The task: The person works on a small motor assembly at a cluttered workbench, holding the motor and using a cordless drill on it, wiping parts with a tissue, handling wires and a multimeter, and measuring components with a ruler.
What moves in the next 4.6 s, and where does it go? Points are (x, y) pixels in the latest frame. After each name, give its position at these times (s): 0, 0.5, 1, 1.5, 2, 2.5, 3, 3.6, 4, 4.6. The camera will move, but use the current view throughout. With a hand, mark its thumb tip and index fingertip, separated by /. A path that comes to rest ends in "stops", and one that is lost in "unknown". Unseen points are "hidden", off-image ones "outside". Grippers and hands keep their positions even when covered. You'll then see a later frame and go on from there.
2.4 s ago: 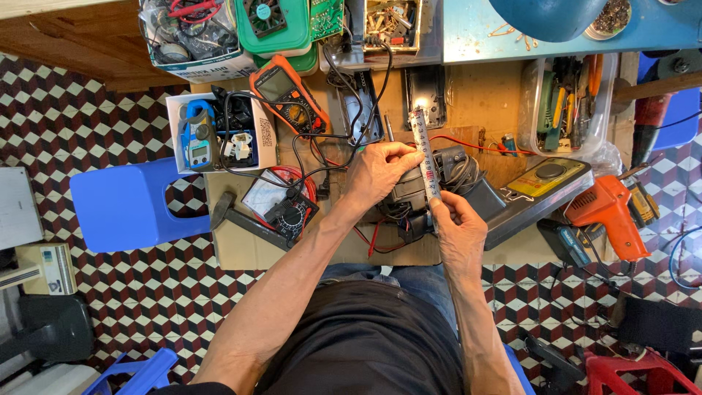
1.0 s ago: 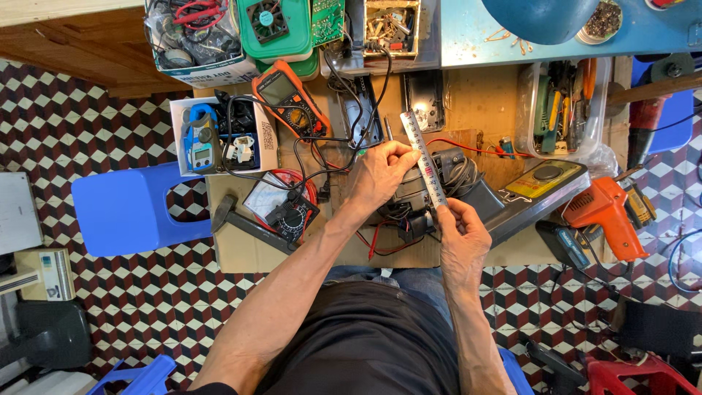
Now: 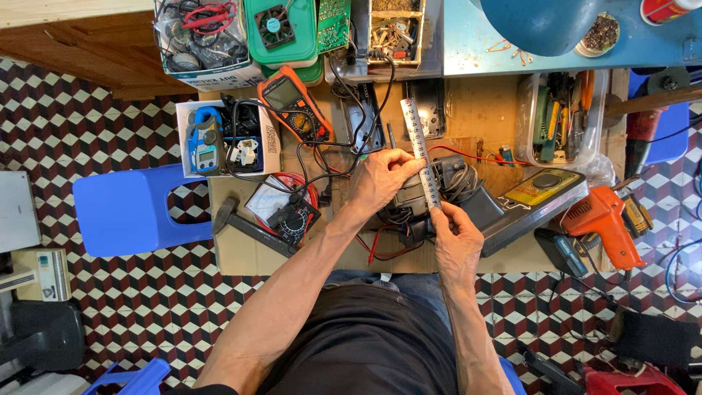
small metal ruler: (421, 155) (422, 157) (422, 157) (422, 157) (422, 157) (421, 157) (422, 157) (537, 178) (610, 104) (568, 116)
left hand: (422, 165)/(414, 169) (423, 167)/(415, 169) (423, 166)/(416, 168) (423, 166)/(416, 168) (422, 165)/(416, 169) (423, 166)/(416, 169) (421, 166)/(416, 170) (385, 164)/(387, 160) (336, 191)/(358, 197) (408, 228)/(387, 214)
right hand: (435, 210)/(434, 202) (435, 213)/(434, 206) (434, 212)/(434, 205) (434, 212)/(434, 205) (434, 213)/(434, 204) (434, 212)/(434, 204) (434, 212)/(434, 205) (527, 243)/(524, 235) (601, 149)/(619, 135) (473, 215)/(470, 197)

